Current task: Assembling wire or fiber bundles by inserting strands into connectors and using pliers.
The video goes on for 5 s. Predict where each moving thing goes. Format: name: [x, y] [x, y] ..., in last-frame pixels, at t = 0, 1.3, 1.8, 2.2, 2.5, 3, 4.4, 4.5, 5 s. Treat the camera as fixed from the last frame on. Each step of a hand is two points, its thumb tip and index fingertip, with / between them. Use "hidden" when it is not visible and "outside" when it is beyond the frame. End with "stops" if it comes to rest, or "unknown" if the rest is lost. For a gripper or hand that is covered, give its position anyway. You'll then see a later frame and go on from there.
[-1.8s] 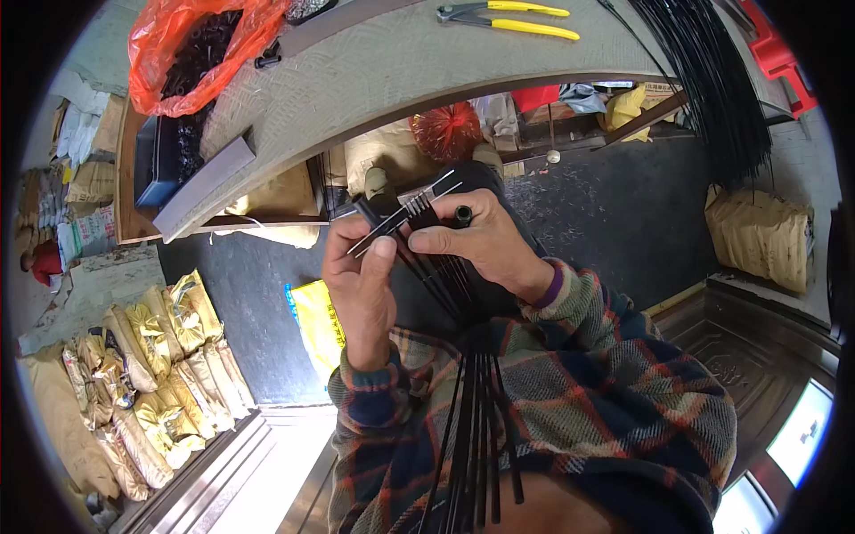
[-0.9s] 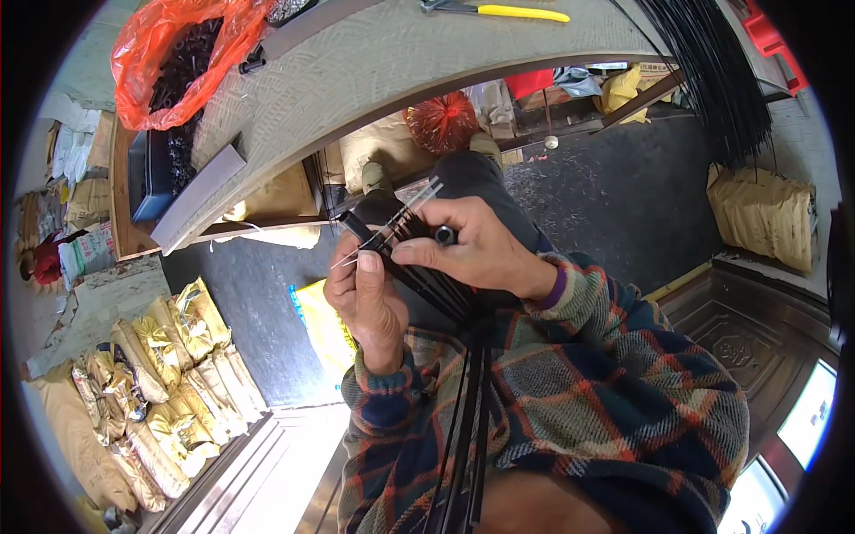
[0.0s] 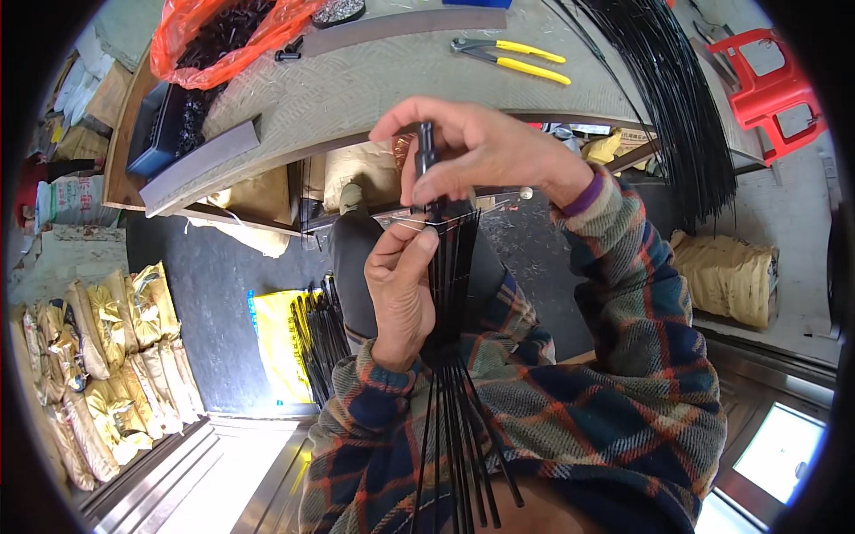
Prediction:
bundle of thin black ribs threaded with wire: [445, 334] [448, 334] [446, 330] [448, 328] [449, 330] [348, 260] [299, 319] stops
black plastic tube connector: [427, 163] [384, 191] [328, 214] [324, 215] [324, 221] [335, 186] [257, 287] [259, 287] [264, 292]
left hand: [426, 237]/[423, 220] [390, 237]/[395, 211] [340, 257]/[357, 223] [336, 255]/[353, 216] [339, 261]/[351, 218] [347, 305]/[317, 221] [277, 309]/[275, 283] [280, 309]/[280, 284] [283, 316]/[293, 278]
right hand: [412, 190]/[389, 156] [413, 234]/[463, 139] [382, 250]/[377, 253] [375, 259]/[371, 246] [374, 261]/[366, 256] [371, 251]/[374, 237] [318, 312]/[320, 297] stops

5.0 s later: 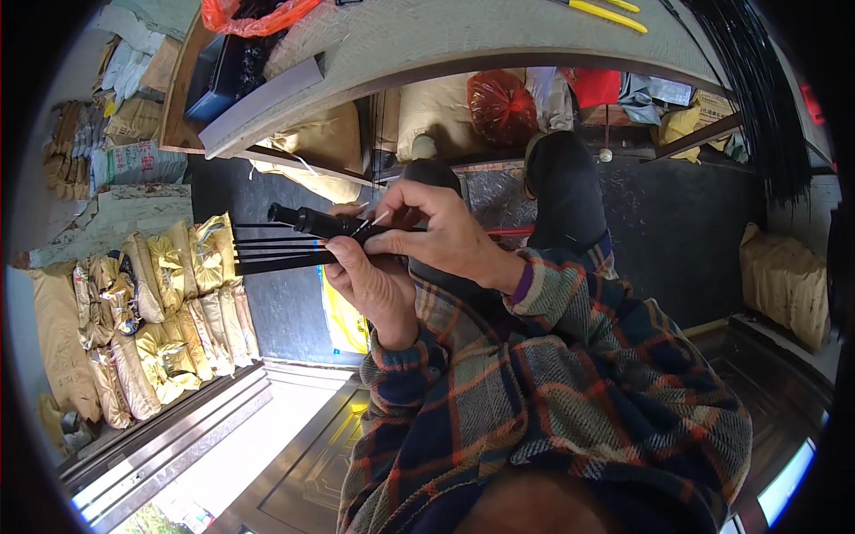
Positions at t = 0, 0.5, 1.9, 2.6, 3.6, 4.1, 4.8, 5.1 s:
yellow-handled pliers: [589, 7] [589, 7] [589, 7] [543, 179] [541, 178] [551, 204] [567, 281] [574, 304]
bundle of thin black ribs threaded with wire: [350, 251] [344, 258] [404, 224] [418, 268] [413, 263] [426, 241] [436, 310] [443, 321]
black plastic tube connector: [313, 222] [311, 237] [404, 205] [436, 261] [435, 255] [441, 234] [460, 298] [470, 319]
left hand: [330, 247]/[347, 210] [329, 261]/[340, 223] [449, 192]/[438, 182] [492, 251]/[462, 235] [478, 240]/[454, 226] [472, 230]/[452, 218] [507, 326]/[510, 260] [497, 344]/[521, 278]
right hand: [376, 247]/[379, 229] [376, 251]/[377, 241] [528, 80]/[527, 60] [571, 166]/[536, 145] [537, 158]/[503, 147] [553, 171]/[557, 181] [596, 325]/[558, 257] [619, 339]/[575, 310]

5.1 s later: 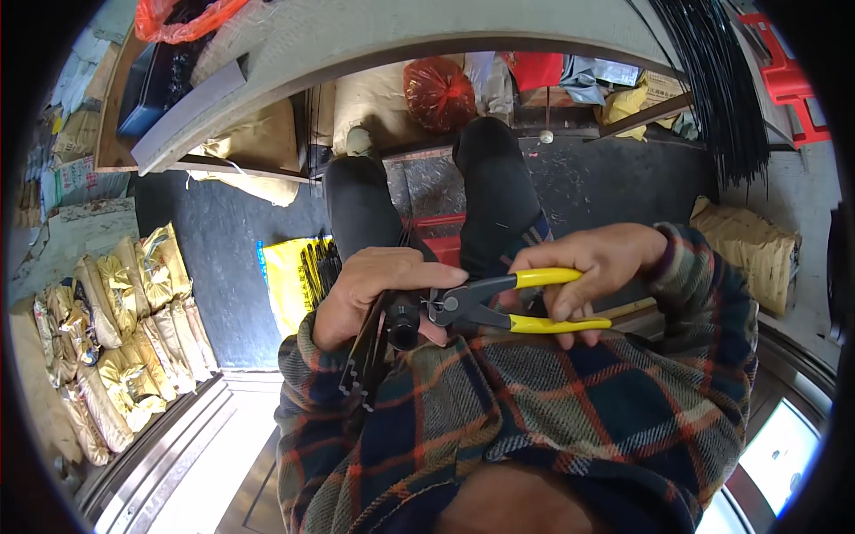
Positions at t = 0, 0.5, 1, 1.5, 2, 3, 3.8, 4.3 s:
yellow-handled pliers: [512, 300] [503, 270] [470, 218] [416, 174] [426, 206] [419, 188] [392, 252] [388, 206]
bundle of thin black ribs threaded with wire: [377, 327] [370, 316] [354, 279] [304, 280] [297, 267] [294, 268] [279, 214] [270, 245]
black plastic tube connector: [403, 323] [396, 295] [369, 260] [304, 268] [304, 254] [289, 252] [296, 170] [259, 208]
left hand: [436, 346]/[453, 278] [440, 322]/[449, 255] [437, 290]/[397, 207] [370, 237]/[305, 171] [375, 240]/[300, 171] [359, 256]/[343, 203] [259, 209]/[357, 182] [250, 245]/[320, 190]
right hand: [562, 332]/[515, 303] [561, 291]/[520, 254] [517, 227]/[499, 207] [430, 165]/[389, 140] [450, 224]/[438, 201] [470, 193]/[440, 179] [451, 257]/[443, 279] [429, 229]/[418, 202]

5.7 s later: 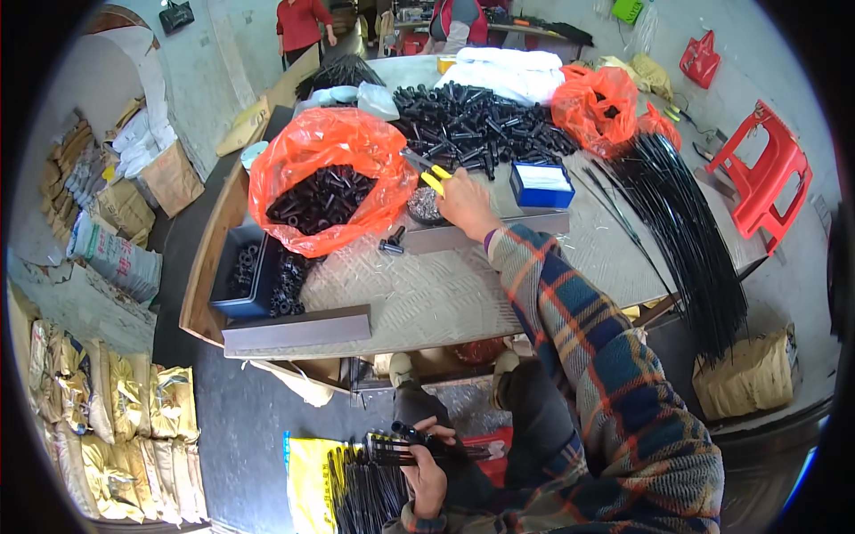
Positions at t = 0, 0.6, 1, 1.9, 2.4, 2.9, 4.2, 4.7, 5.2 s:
yellow-handled pliers: [429, 172] [514, 387] [565, 465] [533, 472] [547, 458] [538, 462] [544, 337] [561, 288] [561, 288]
bundle of thin black ribs threaded with wire: [417, 453] [426, 481] [464, 518] [433, 508] [448, 508] [443, 512] [443, 477] [507, 427] [496, 447]
black plastic tube connector: [414, 435] [431, 452] [484, 488] [429, 484] [447, 484] [442, 487] [449, 460] hidden hidden
left hand: [409, 439]/[432, 421] [430, 472]/[460, 442] [486, 514]/[496, 469] [436, 497]/[458, 464] [472, 503]/[467, 465] [467, 508]/[456, 459] [469, 467]/[458, 447] [343, 438]/[375, 419] [523, 460]/[512, 432]
right hand: [439, 200]/[446, 190] [482, 426]/[483, 421] [513, 496]/[509, 483] [537, 452]/[527, 447] [554, 430]/[531, 417] [554, 432]/[529, 417] [532, 350]/[532, 323] [559, 434]/[531, 395] [477, 462]/[473, 450]

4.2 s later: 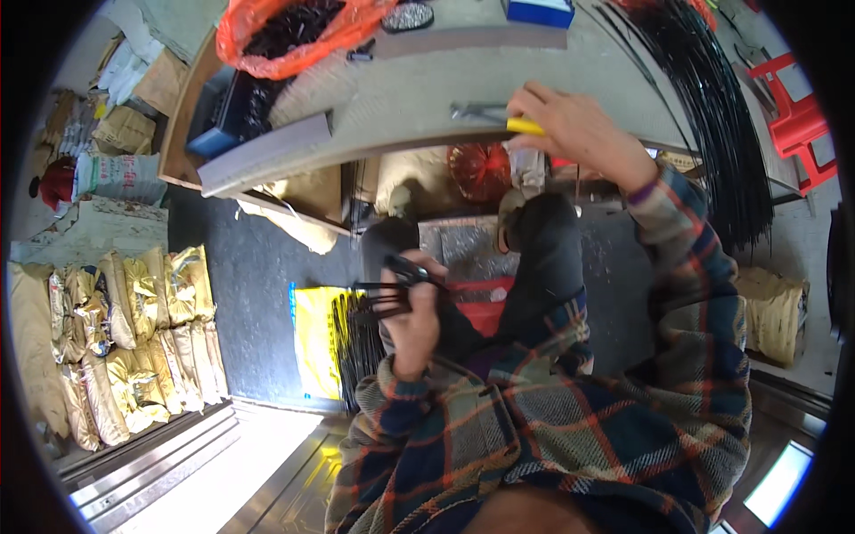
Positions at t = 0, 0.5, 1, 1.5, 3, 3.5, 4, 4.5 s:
yellow-handled pliers: [514, 120] [536, 84] stops
bundle of thin black ribs threaded with wire: [398, 291] [477, 237] [462, 261] [454, 289] [490, 219] [486, 208] [474, 217] [482, 226]
short round black cap connector: hidden hidden hidden hidden [492, 170] [495, 169] [485, 163] [462, 183]
left hand: [427, 280]/[419, 257] [299, 248]/[334, 224] [484, 273]/[470, 229] [464, 294]/[462, 268] [500, 213]/[478, 183] [507, 207]/[482, 177] [494, 209]/[469, 181] [460, 213]/[442, 182]
right hand: [513, 154]/[514, 123] [537, 253]/[510, 204] [447, 284]/[444, 269] [473, 297]/[487, 273] [509, 164]/[507, 157] [515, 175]/[509, 165] [483, 188]/[486, 160] [485, 190]/[461, 173]

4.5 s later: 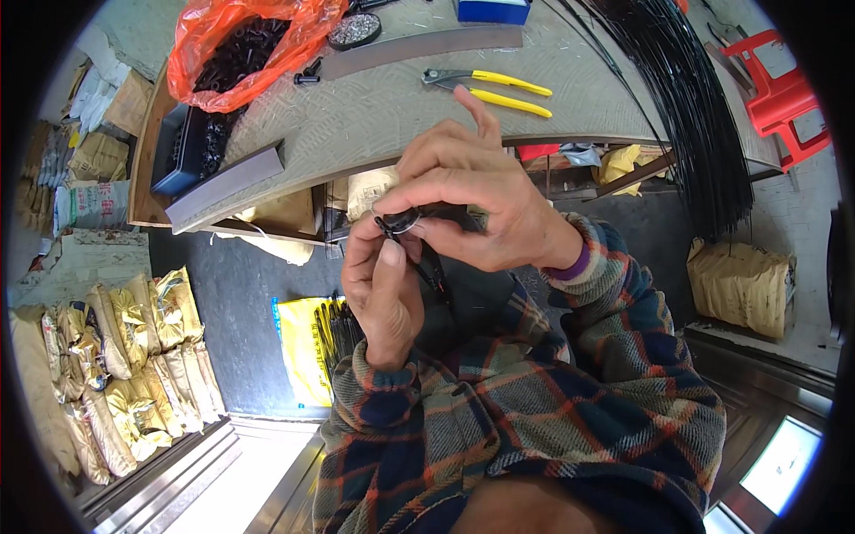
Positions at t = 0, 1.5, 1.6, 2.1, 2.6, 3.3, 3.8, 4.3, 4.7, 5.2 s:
yellow-handled pliers: [486, 87] [486, 87] [486, 87] [486, 87] [486, 87] [486, 87] [481, 87] [437, 251] [446, 268] [456, 291]
bundle of thin black ribs threaded with wire: [425, 260] [382, 304] [388, 325] [392, 310] [370, 319] [397, 343] [364, 312] [362, 319] [355, 322] [373, 332]
short round black cap connector: [401, 218] [372, 299] [385, 326] [379, 306] [352, 316] [378, 351] [353, 308] [353, 314] [346, 317] [366, 329]
left hand: [403, 247]/[384, 216] [360, 318]/[368, 284] [372, 339]/[384, 304] [369, 320]/[369, 298] [365, 318]/[347, 281] [422, 378]/[406, 332] [319, 325]/[380, 278] [325, 335]/[384, 306] [319, 337]/[374, 298] [374, 346]/[374, 285]
right hand: [425, 223]/[394, 214] [394, 325]/[401, 292] [404, 336]/[407, 304] [390, 323]/[394, 288] [392, 314]/[389, 290] [406, 330]/[389, 319] [489, 97]/[507, 85] [459, 235]/[422, 223] [453, 225]/[407, 226] [493, 291]/[474, 269]

